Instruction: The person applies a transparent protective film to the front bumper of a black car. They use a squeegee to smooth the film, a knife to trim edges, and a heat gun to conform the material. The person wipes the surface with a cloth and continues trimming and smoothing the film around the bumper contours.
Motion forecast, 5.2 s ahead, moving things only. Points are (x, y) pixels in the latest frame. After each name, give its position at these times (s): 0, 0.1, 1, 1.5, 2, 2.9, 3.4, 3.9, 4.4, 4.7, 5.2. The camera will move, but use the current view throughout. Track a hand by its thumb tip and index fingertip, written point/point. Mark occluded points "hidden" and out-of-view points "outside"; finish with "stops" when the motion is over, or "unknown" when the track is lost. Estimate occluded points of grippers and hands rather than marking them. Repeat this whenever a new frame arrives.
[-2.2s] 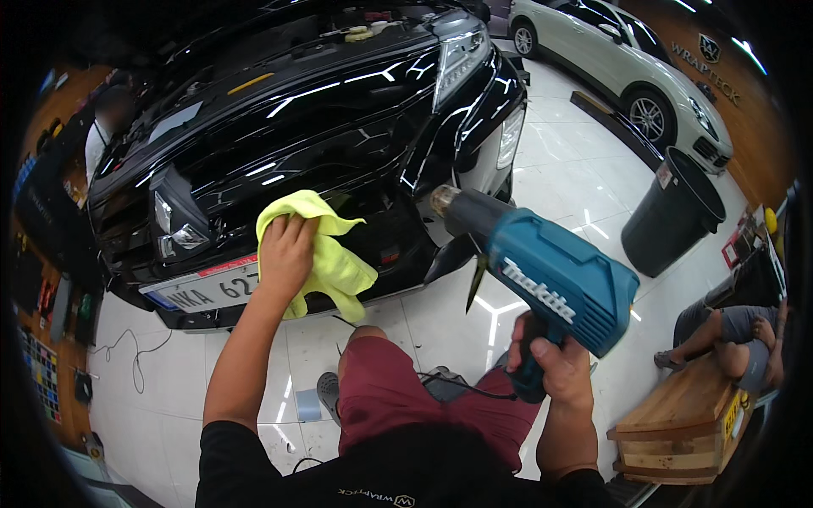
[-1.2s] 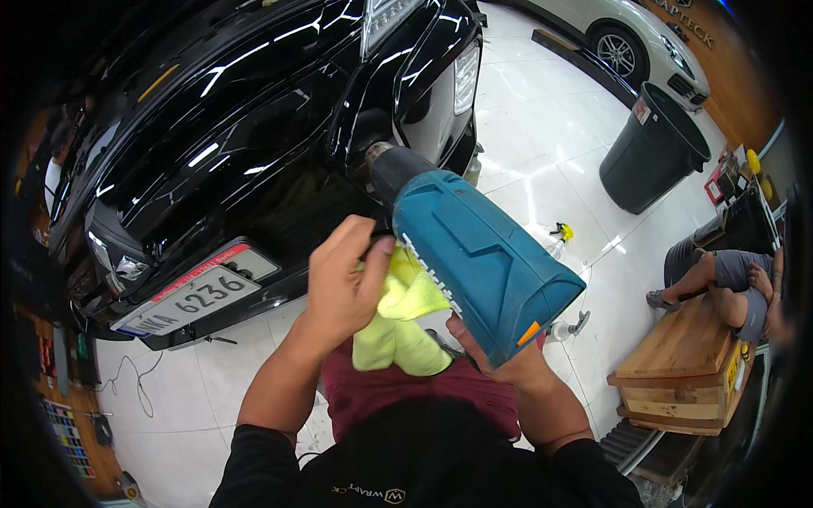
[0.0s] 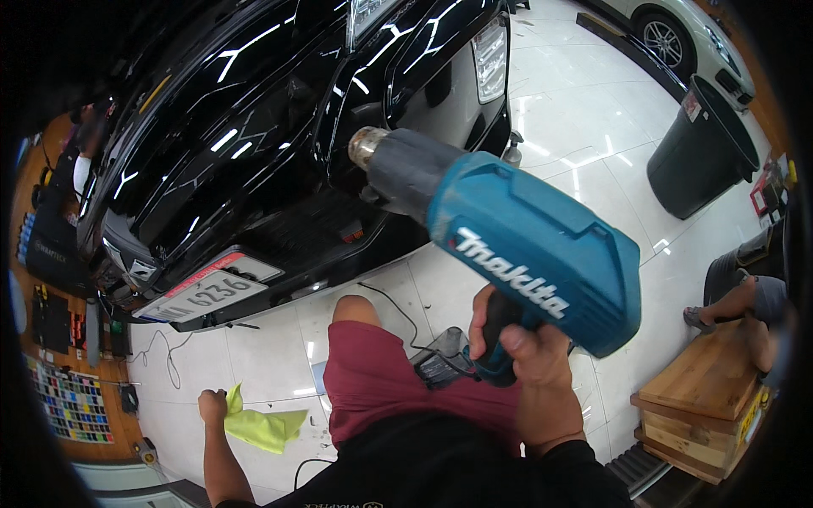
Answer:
teal Makita heat gun: (521, 248) (508, 235) (579, 216) (495, 254) (481, 269) stops
yellow-green microfiber cloth: (264, 425) (266, 422) (271, 414) (247, 446) (240, 430) (267, 397) (264, 344) (334, 271) (325, 295) (331, 308) (320, 318)
yellow squeegee: (155, 93) (155, 93) (155, 93) (155, 93) (155, 93) (144, 78) (226, 356) (317, 322) (322, 161) (311, 139) (313, 157)
slim silver utility knife: (209, 391) (207, 397) (222, 401) (203, 423) hidden hidden (194, 340) hidden hidden hidden hidden
left hand: (219, 397)/(215, 397) (223, 399)/(217, 401) (227, 406)/(227, 402) (209, 432)/(201, 426) (182, 415)/(179, 409) (226, 389)/(227, 381) (213, 366)/(213, 341) (280, 300)/(277, 273) (290, 282)/(288, 270) (285, 295)/(290, 288) (258, 306)/(270, 297)
right hand: (501, 332)/(486, 277) (481, 328)/(479, 267) (570, 281)/(550, 274) (501, 275)/(506, 264) (514, 249)/(518, 246) (154, 47)/(174, 35) (233, 337)/(238, 310) (327, 308)/(337, 281) (351, 123)/(378, 108) (350, 100)/(378, 97) (349, 121)/(394, 101)

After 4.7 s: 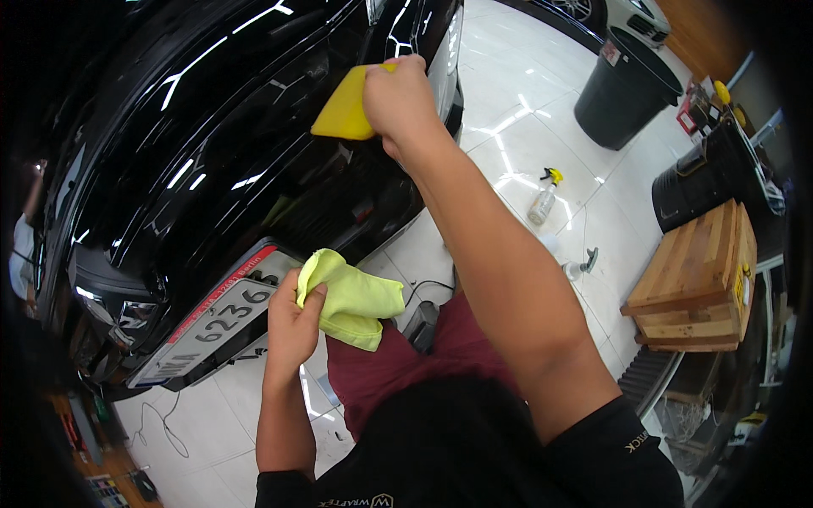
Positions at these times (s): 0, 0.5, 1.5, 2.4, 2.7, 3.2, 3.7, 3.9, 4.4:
yellow-green microfiber cloth: (348, 298) (335, 316) (299, 251) (338, 222) (366, 333) (366, 340) stops
yellow squeegee: (349, 104) (371, 116) (400, 73) (478, 163) (487, 354) stops
slim silver utility knife: hidden hidden hidden hidden hidden hidden (27, 250) (37, 235) hidden
left hand: (323, 286)/(324, 278) (287, 314)/(294, 301) (261, 242)/(251, 212) (333, 156)/(339, 123) (344, 407)/(349, 395) (353, 350)/(355, 331) (41, 254)/(38, 246) (52, 228)/(48, 222) (74, 233)/(66, 208)
right hand: (372, 70)/(391, 68) (389, 85)/(415, 69) (394, 98)/(378, 84) (486, 187)/(471, 158) (486, 345)/(476, 328) (369, 73)/(377, 58) (390, 75)/(396, 78) (401, 76)/(406, 76) (409, 84)/(412, 78)

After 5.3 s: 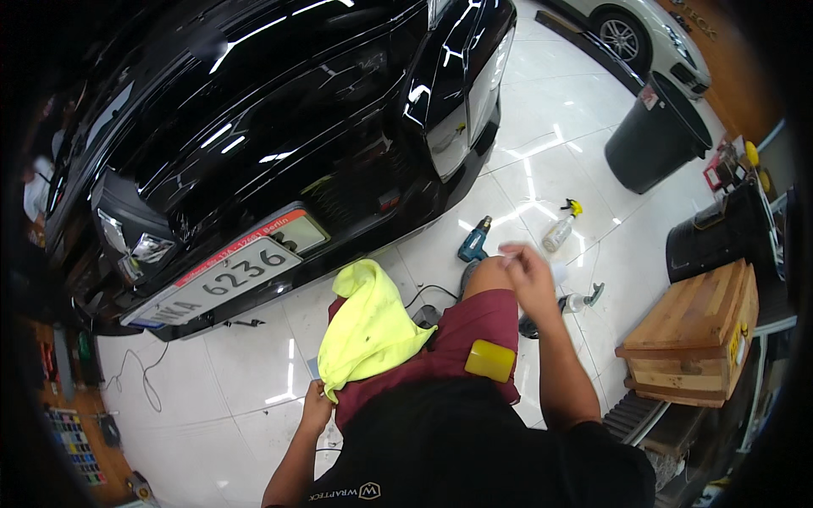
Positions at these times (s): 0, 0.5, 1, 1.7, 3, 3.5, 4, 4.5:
yellow-green microfiber cloth: (366, 330) (371, 317) (209, 297) (186, 32) stops
yellow squeegee: (490, 361) (489, 362) (549, 143) (232, 13) (206, 15) stops
left hand: (334, 389)/(331, 383) (364, 355)/(340, 336) (136, 244)/(163, 243) (331, 408)/(334, 411) (346, 367)/(341, 374) (133, 94)/(134, 84) (90, 117)/(94, 111) (329, 180)/(376, 166)
right hand: (504, 261)/(502, 253) (480, 347)/(490, 322) (565, 121)/(559, 119) (246, 13)/(258, 15) (538, 334)/(531, 335) (516, 125)/(508, 134) (188, 49)/(199, 59) (400, 128)/(375, 119)

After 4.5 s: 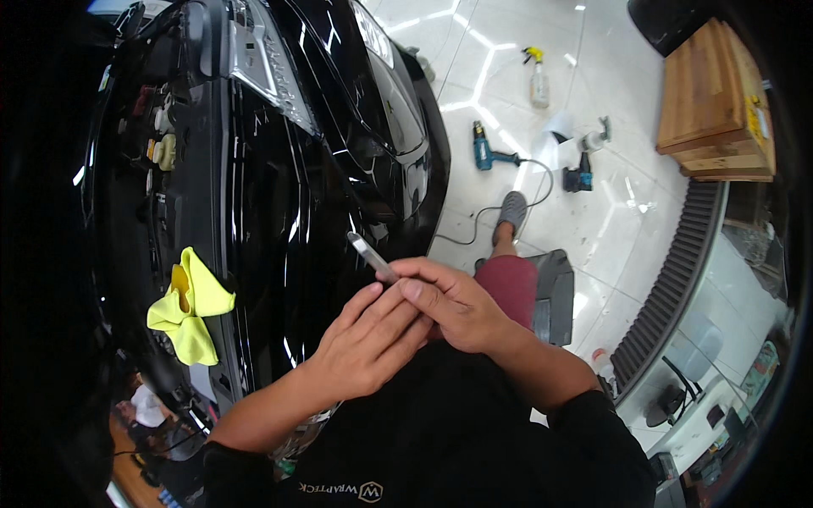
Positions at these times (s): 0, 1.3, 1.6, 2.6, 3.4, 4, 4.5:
slim silver utility knife: (375, 259) (375, 203) (373, 204) (377, 212) (379, 226) (374, 214) (370, 197)
left hand: (404, 342)/(417, 320) (336, 233)/(344, 202) (332, 231)/(347, 203) (334, 231)/(346, 202) (329, 223)/(347, 199) (328, 196)/(342, 177) (301, 164)/(313, 144)
right hand: (405, 283)/(381, 272) (396, 219)/(400, 212) (397, 217)/(400, 212) (392, 233)/(395, 225) (401, 242)/(401, 234) (397, 236)/(396, 224) (397, 213)/(397, 209)

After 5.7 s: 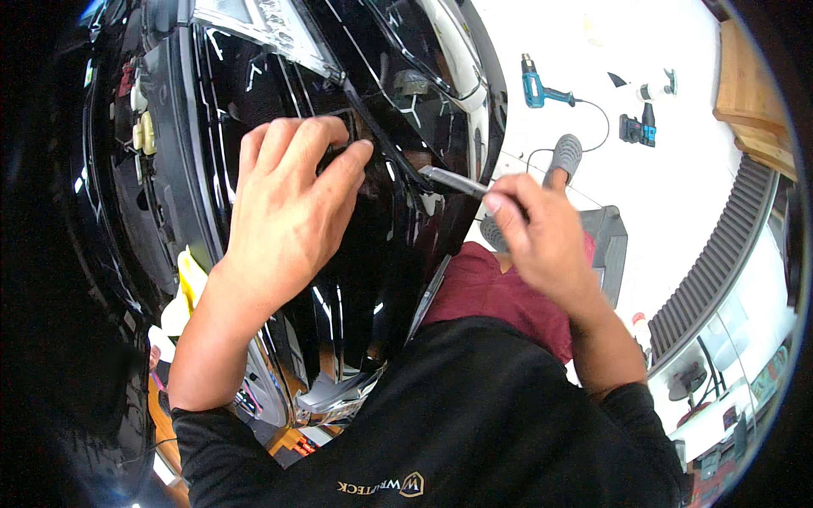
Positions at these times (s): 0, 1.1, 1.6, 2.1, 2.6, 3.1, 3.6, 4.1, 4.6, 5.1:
slim silver utility knife: (457, 183) (436, 188) (433, 193) (425, 197) (420, 195) (416, 197) (428, 184) (451, 133) (446, 132) (402, 117)
left hand: (344, 179)/(365, 147) (406, 285)/(415, 259) (401, 259)/(408, 229) (393, 252)/(404, 217) (392, 250)/(405, 215) (390, 250)/(403, 214) (383, 238)/(390, 204) (434, 231)/(406, 186) (457, 205)/(405, 191) (457, 168)/(409, 166)
right hand: (491, 198)/(497, 192) (464, 214)/(463, 195) (460, 216)/(457, 201) (452, 221)/(449, 207) (442, 220)/(441, 208) (439, 221)/(429, 211) (459, 212)/(455, 192) (497, 149)/(496, 137) (492, 102)/(470, 98) (414, 57)/(387, 82)

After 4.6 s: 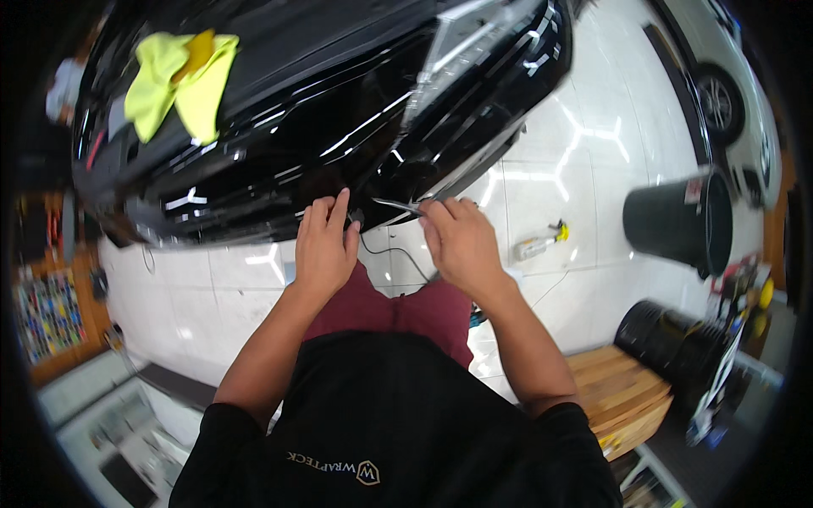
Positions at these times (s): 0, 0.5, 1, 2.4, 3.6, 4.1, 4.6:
slim silver utility knife: (399, 204) (396, 172) (386, 162) (377, 167) (380, 167) (393, 172) (474, 196)
left hand: (354, 227)/(347, 191) (378, 216)/(364, 187) (367, 209)/(358, 184) (364, 201)/(357, 177) (364, 199)/(357, 177) (358, 201)/(361, 174) (356, 203)/(356, 180)
right hand: (429, 223)/(425, 210) (438, 168)/(416, 157) (419, 150)/(403, 143) (412, 156)/(398, 150) (417, 157)/(400, 150) (435, 167)/(414, 158) (498, 214)/(491, 200)

